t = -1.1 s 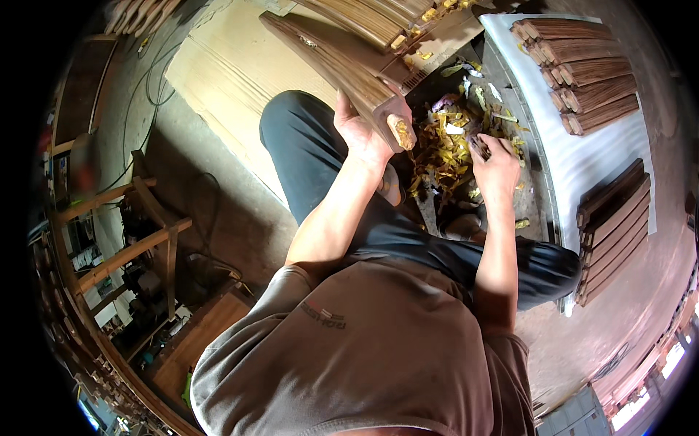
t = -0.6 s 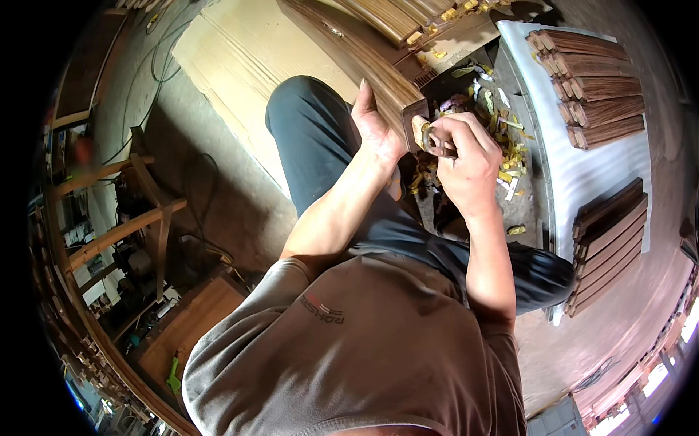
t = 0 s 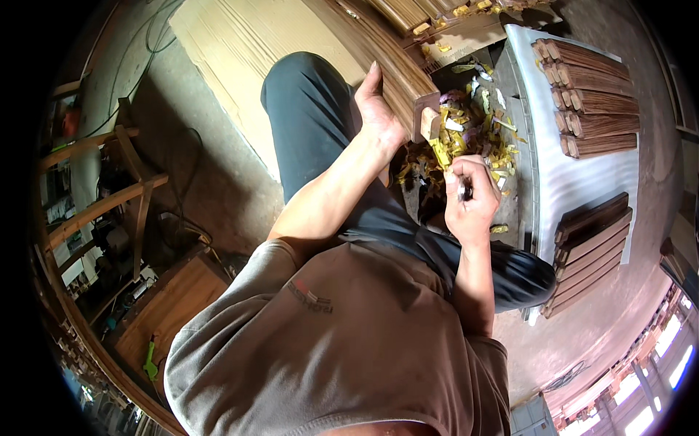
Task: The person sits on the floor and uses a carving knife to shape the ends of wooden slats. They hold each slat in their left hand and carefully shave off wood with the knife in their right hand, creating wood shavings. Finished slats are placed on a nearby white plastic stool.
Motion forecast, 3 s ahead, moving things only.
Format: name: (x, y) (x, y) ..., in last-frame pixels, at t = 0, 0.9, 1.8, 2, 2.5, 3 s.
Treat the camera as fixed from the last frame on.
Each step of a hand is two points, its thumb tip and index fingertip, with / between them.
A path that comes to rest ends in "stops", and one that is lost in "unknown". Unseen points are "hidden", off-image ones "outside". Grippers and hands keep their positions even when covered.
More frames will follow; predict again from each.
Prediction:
long wooden slat with slot: (377, 52) (372, 52) (417, 114) (420, 122) (420, 126) (425, 127)
black and yellow utility knife: (463, 187) (479, 169) (565, 224) (515, 162) (465, 165) (498, 157)
left hand: (368, 64)/(399, 60) (355, 66)/(402, 65) (358, 64)/(408, 76) (369, 62)/(415, 77) (377, 60)/(417, 71) (392, 68)/(431, 78)
right hand: (453, 174)/(457, 170) (471, 164)/(473, 152) (605, 225)/(581, 194) (533, 147)/(514, 138) (443, 153)/(446, 144) (478, 130)/(483, 123)

